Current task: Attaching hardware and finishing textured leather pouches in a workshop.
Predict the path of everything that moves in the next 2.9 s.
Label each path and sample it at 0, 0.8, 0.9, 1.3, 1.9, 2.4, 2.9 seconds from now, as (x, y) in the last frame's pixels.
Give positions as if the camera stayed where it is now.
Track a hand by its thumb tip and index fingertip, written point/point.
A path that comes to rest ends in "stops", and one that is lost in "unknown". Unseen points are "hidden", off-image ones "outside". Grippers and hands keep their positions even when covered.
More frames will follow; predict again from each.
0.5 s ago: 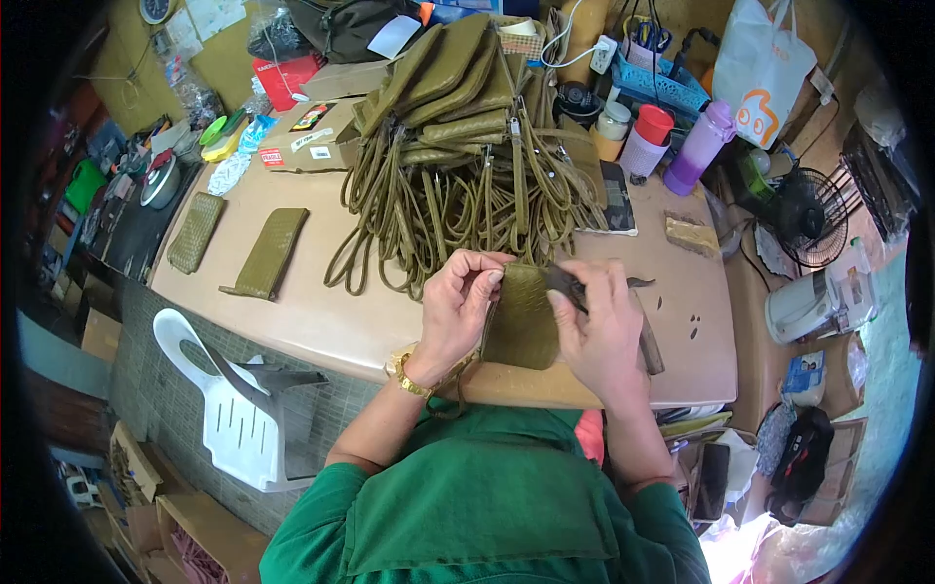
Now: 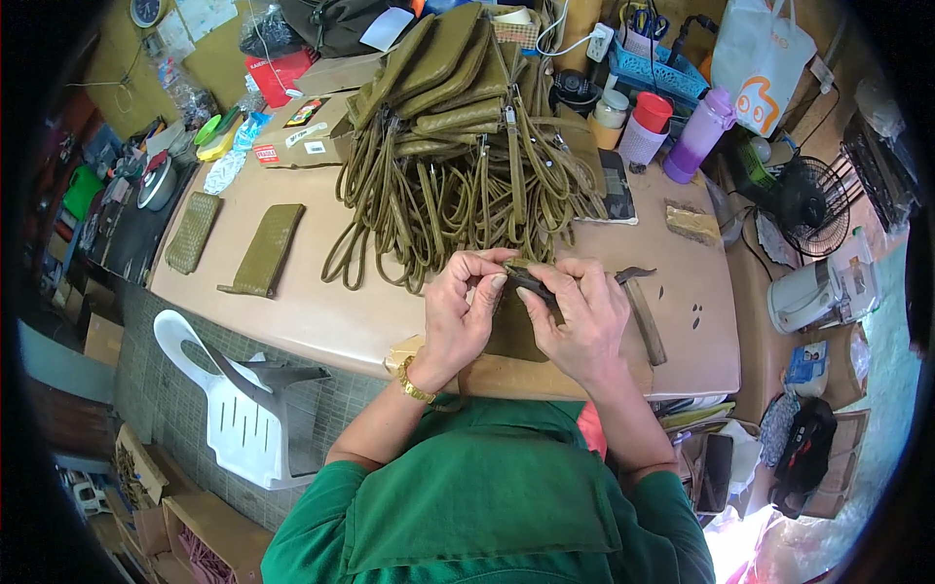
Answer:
olive woven leather pouch with wrist strap: (514, 315) (521, 315) (522, 315) (533, 318) (526, 287) (530, 293) (533, 352)
small black thread snips: (536, 288) (544, 287) (540, 288) (597, 276) (580, 309) (518, 344) (593, 298)
left hand: (501, 274)/(498, 272) (508, 280)/(501, 276) (507, 281)/(501, 279) (498, 278)/(499, 257) (494, 320)/(498, 287) (479, 335)/(499, 287) (500, 398)/(518, 319)
right hand: (532, 294)/(539, 269) (535, 291)/(548, 270) (535, 290)/(547, 273) (555, 286)/(570, 262) (546, 309)/(556, 264) (513, 348)/(508, 333) (586, 302)/(579, 287)

